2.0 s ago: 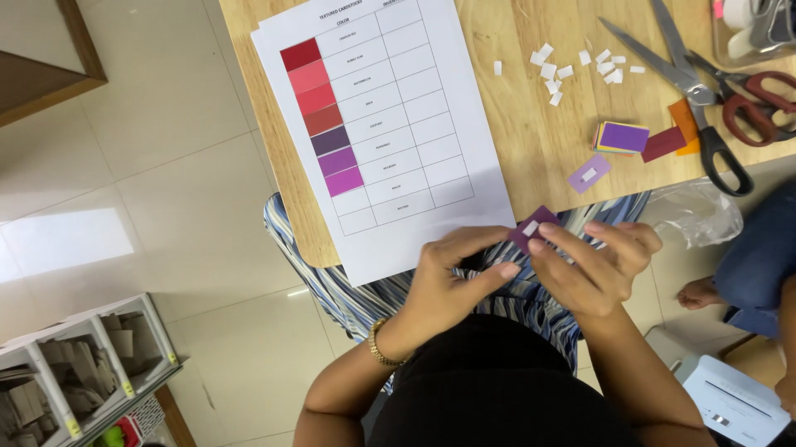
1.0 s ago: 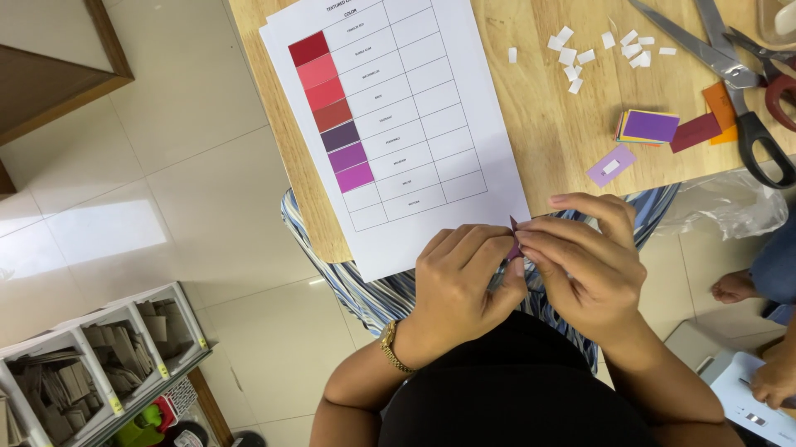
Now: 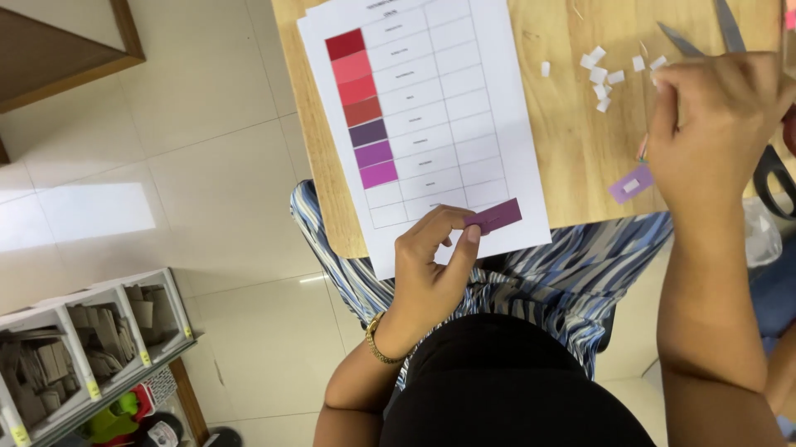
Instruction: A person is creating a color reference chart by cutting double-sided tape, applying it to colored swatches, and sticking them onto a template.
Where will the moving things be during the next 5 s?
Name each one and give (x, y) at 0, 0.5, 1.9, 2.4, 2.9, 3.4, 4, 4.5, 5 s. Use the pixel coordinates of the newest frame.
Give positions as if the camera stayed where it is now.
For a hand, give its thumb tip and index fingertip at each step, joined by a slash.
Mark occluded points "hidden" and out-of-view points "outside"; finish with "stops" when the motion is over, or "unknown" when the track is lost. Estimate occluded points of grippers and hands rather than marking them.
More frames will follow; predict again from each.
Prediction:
dark plum swatch: (493, 217) (514, 223) (393, 192) (377, 193) stops
left hand: (473, 229)/(480, 239) (487, 233)/(500, 250) (358, 221)/(359, 203) (361, 216)/(362, 204) (360, 215)/(363, 204) (358, 216)/(366, 198) (356, 216)/(365, 196) (355, 216)/(366, 199) (374, 212)/(361, 158)
right hand: (673, 92)/(649, 98) (533, 243)/(549, 191) (398, 195)/(390, 195) (385, 195)/(379, 197) (384, 194)/(381, 198) (383, 194)/(379, 198) (408, 201)/(394, 197) (419, 209)/(375, 192) (509, 190)/(479, 195)

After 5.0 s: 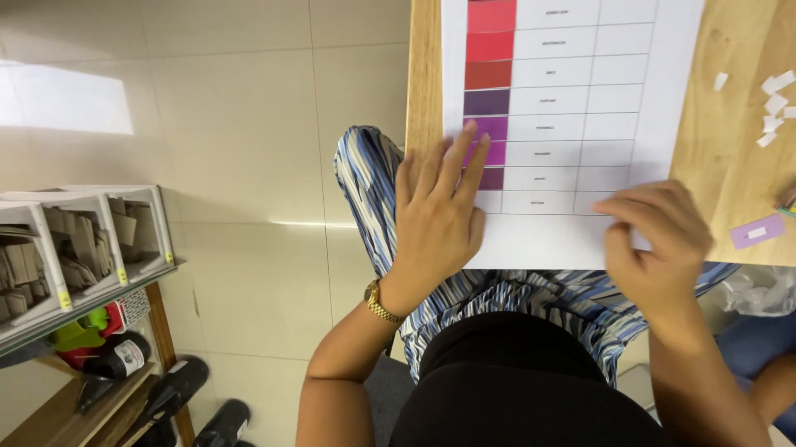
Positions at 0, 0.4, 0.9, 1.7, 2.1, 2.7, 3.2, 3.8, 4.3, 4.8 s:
lavender swatch: (756, 231) (756, 231) (756, 231) (756, 231) (739, 253) (720, 269) (712, 303) stops
white tape backing piece: (756, 232) (756, 232) (756, 232) (756, 232) (740, 255) (730, 280) (718, 307) hidden hidden hidden
left hand: (471, 199)/(481, 137) (529, 31)/outside (531, 55)/outside (541, 245)/(505, 174) (624, 298)/(645, 264) (698, 308)/(687, 282) (706, 320)/(718, 306) (704, 322)/(708, 311) (707, 323)/(708, 313) (706, 319)/(707, 306)
right hand: (634, 212)/(599, 209) (640, 227)/(636, 202) (558, 125)/(562, 59) (637, 183)/(646, 143) (734, 263)/(738, 264) (717, 273)/(712, 280) (711, 316)/(723, 304) (712, 313)/(717, 300) (721, 308)/(713, 299) (722, 305)/(716, 299)

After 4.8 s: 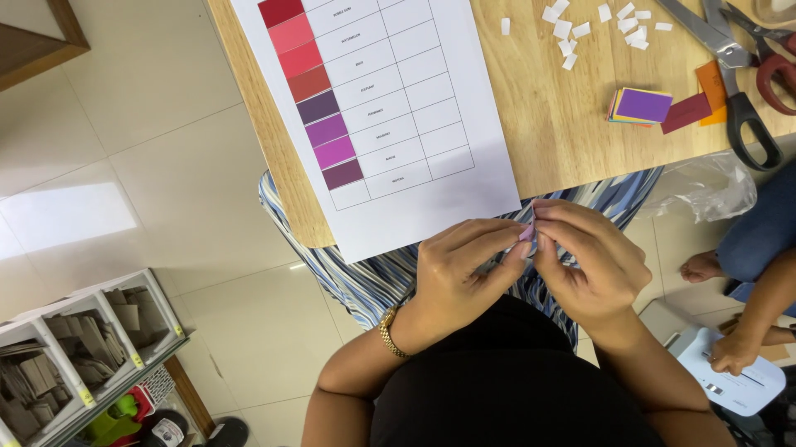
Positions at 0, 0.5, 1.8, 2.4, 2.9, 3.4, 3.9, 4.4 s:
lavender swatch: (529, 230) (470, 219) (459, 247) (345, 195) (345, 195) (349, 195) (349, 193) (357, 195)
left hand: (529, 244)/(528, 232) (451, 227)/(458, 232) (432, 248)/(461, 252) (327, 214)/(325, 204) (335, 212)/(327, 205) (337, 213)/(328, 204) (332, 204)/(327, 200) (332, 207)/(331, 201)
right hand: (540, 226)/(538, 222) (604, 92)/(592, 100) (465, 261)/(455, 231) (350, 196)/(345, 191) (347, 193)/(343, 192) (349, 192)/(346, 193) (353, 192)/(346, 192) (375, 194)/(364, 188)

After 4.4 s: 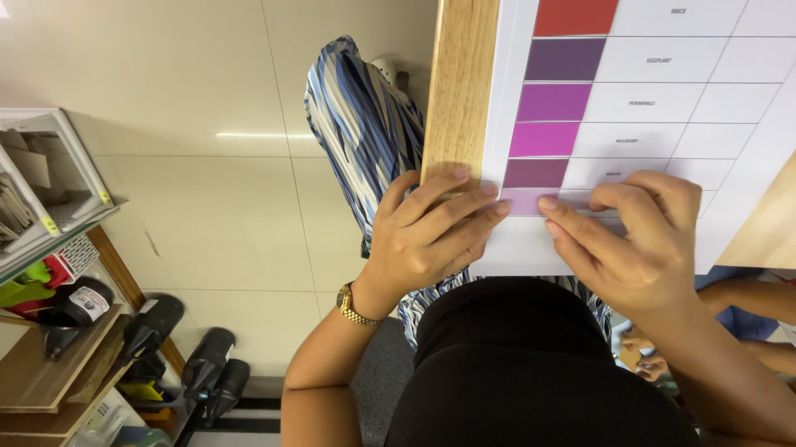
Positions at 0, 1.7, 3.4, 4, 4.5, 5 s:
lavender swatch: (529, 202) (731, 257) hidden hidden hidden hidden
chart sheet with colored swatches: (659, 68) (724, 77) hidden hidden hidden hidden
left hand: (490, 209)/(502, 208) (601, 202)/(700, 130) unknown
right hand: (554, 210)/(545, 199) outside outside outside outside outside

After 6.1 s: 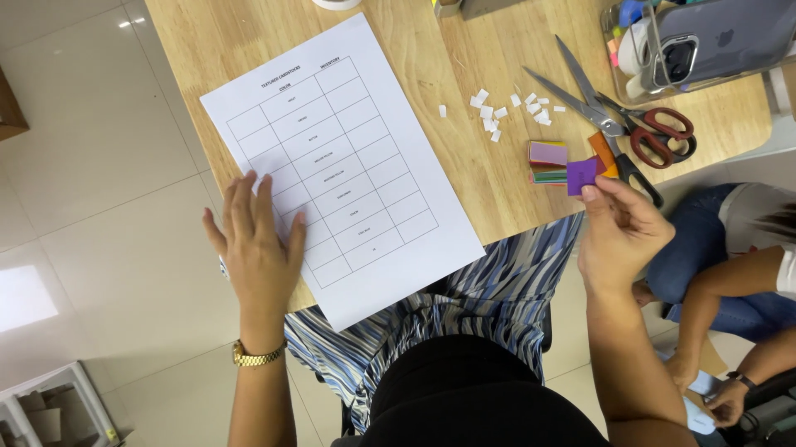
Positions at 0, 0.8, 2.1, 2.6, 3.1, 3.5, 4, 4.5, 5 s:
bright purple swatch: (581, 176) (455, 172) stops
pale pink swatch: (549, 154) (549, 154) (560, 189) (548, 198) hidden hidden hidden (555, 194) (562, 190)
stack of colored swatches: (549, 163) (549, 163) (559, 189) (543, 198) (542, 184) (543, 192) (545, 186) (552, 191) (556, 188)
pile of white tape backing scraps: (510, 112) (510, 112) (510, 112) (510, 112) (509, 113) (531, 113) (525, 96) (519, 79) (540, 80)
left hand: (300, 210)/(269, 180) (353, 215)/(342, 188) (534, 199)/(557, 161) (535, 209)/(539, 152) (490, 148)/(468, 79) (553, 150)/(524, 44) (565, 78)/(571, 4) (527, 130)/(536, 34) (571, 52)/(567, 23)
right hand: (584, 186)/(602, 177) (511, 178)/(516, 137) (549, 196)/(541, 185) (544, 197)/(539, 190) (555, 204)/(528, 189) (535, 203)/(533, 185) (540, 195)/(533, 180) (548, 201)/(546, 182) (555, 197)/(553, 197)

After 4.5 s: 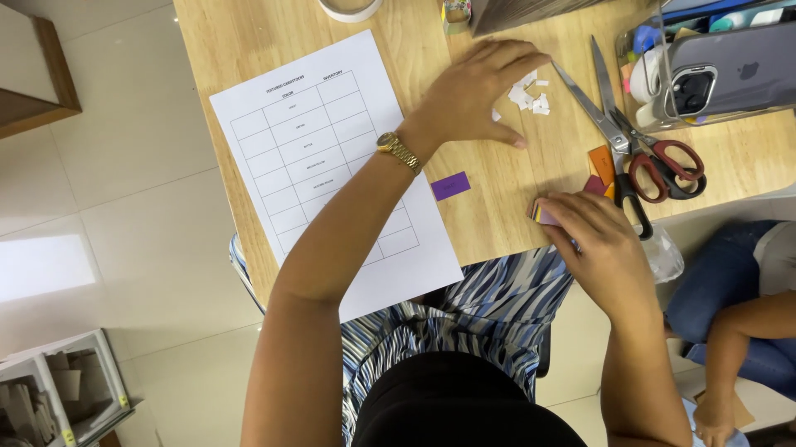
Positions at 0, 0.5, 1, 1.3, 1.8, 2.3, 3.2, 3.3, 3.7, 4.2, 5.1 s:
bright purple swatch: (450, 186) (450, 186) (450, 186) (451, 178) (444, 185) (442, 183) (442, 183) (437, 183) (445, 148) stops
pale pink swatch: (550, 216) (558, 212) (557, 213) (545, 215) (556, 211) (561, 216) (551, 213) (548, 214) (556, 216) (557, 218) (570, 204)
stack of colored swatches: (545, 212) (549, 210) (548, 212) (533, 215) (543, 211) (554, 215) (545, 209) (539, 211) (534, 216) (555, 210) (533, 228)
pile of white tape backing scraps: (529, 96) (548, 99) (527, 89) stops
left hand: (532, 148)/(547, 52) (579, 73)/(577, 43) (424, 206)/(431, 185) (457, 237)/(448, 187) (446, 241)/(454, 192) (543, 223)/(540, 203) (508, 230)/(521, 188) (486, 238)/(481, 184) (503, 220)/(491, 160) (548, 234)/(552, 198) (463, 206)/(450, 156)
right hand: (542, 222)/(541, 203) (550, 219)/(548, 219) (550, 219)/(543, 226) (544, 217)/(543, 215) (549, 215)/(544, 227) (562, 228)/(574, 219) (550, 227)/(561, 218) (548, 229)/(552, 221) (558, 218)/(543, 227) (555, 223)/(547, 237) (573, 200)/(595, 199)

